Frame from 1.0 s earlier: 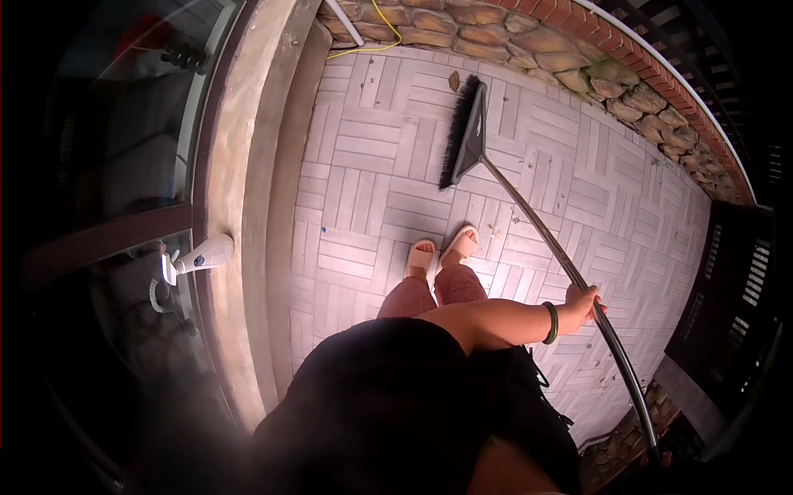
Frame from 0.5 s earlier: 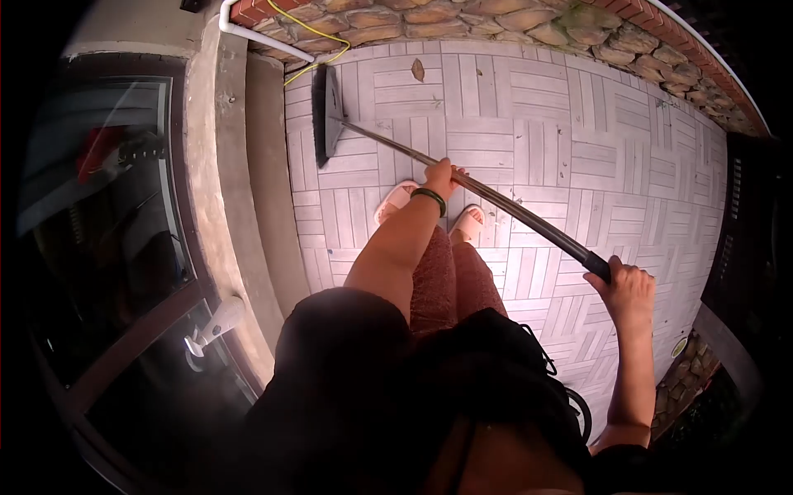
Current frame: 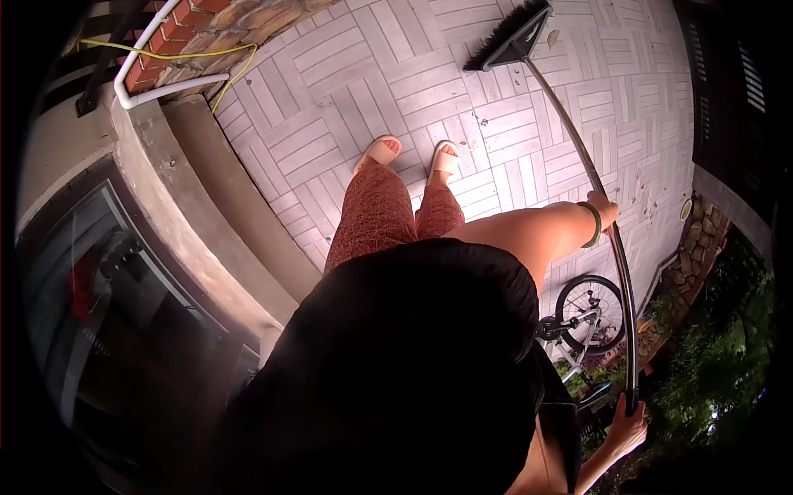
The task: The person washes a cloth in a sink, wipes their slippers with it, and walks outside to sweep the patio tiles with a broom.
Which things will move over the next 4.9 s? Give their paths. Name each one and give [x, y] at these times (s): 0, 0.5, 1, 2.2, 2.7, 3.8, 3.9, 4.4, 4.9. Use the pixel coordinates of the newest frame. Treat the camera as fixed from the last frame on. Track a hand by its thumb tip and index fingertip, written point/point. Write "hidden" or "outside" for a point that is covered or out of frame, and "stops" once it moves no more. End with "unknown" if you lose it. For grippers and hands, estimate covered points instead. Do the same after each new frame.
black broom with metal handle: [585, 161] [530, 237] [450, 364] [431, 363] [559, 324] [642, 300] [640, 295] [623, 228] [698, 218]
left hand: [609, 208]/[600, 205] [522, 265]/[517, 255] [428, 415]/[422, 396] [385, 381]/[383, 379] [542, 307]/[540, 306] [640, 312]/[638, 312] [639, 298]/[638, 299] [590, 207]/[590, 206] [704, 235]/[700, 232]
right hand: [624, 395]/[631, 410] [449, 387]/[451, 393] outside [342, 457]/[337, 464] [511, 388]/[510, 394] [631, 378]/[636, 380] [646, 361]/[651, 363] [674, 251]/[681, 247] [726, 305]/[731, 312]

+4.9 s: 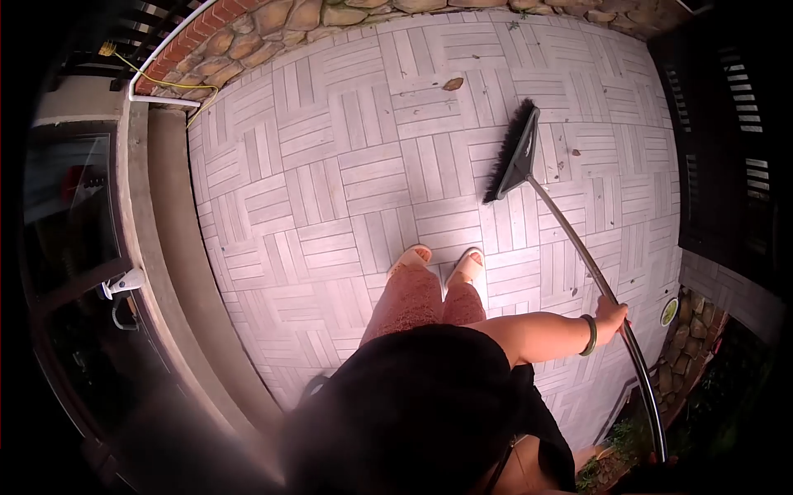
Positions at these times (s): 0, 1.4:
black broom with metal handle: [590, 266] [602, 90]
left hand: [621, 306]/[613, 301] [636, 126]/[631, 129]
right hand: [653, 452]/[667, 466] [750, 225]/[767, 243]

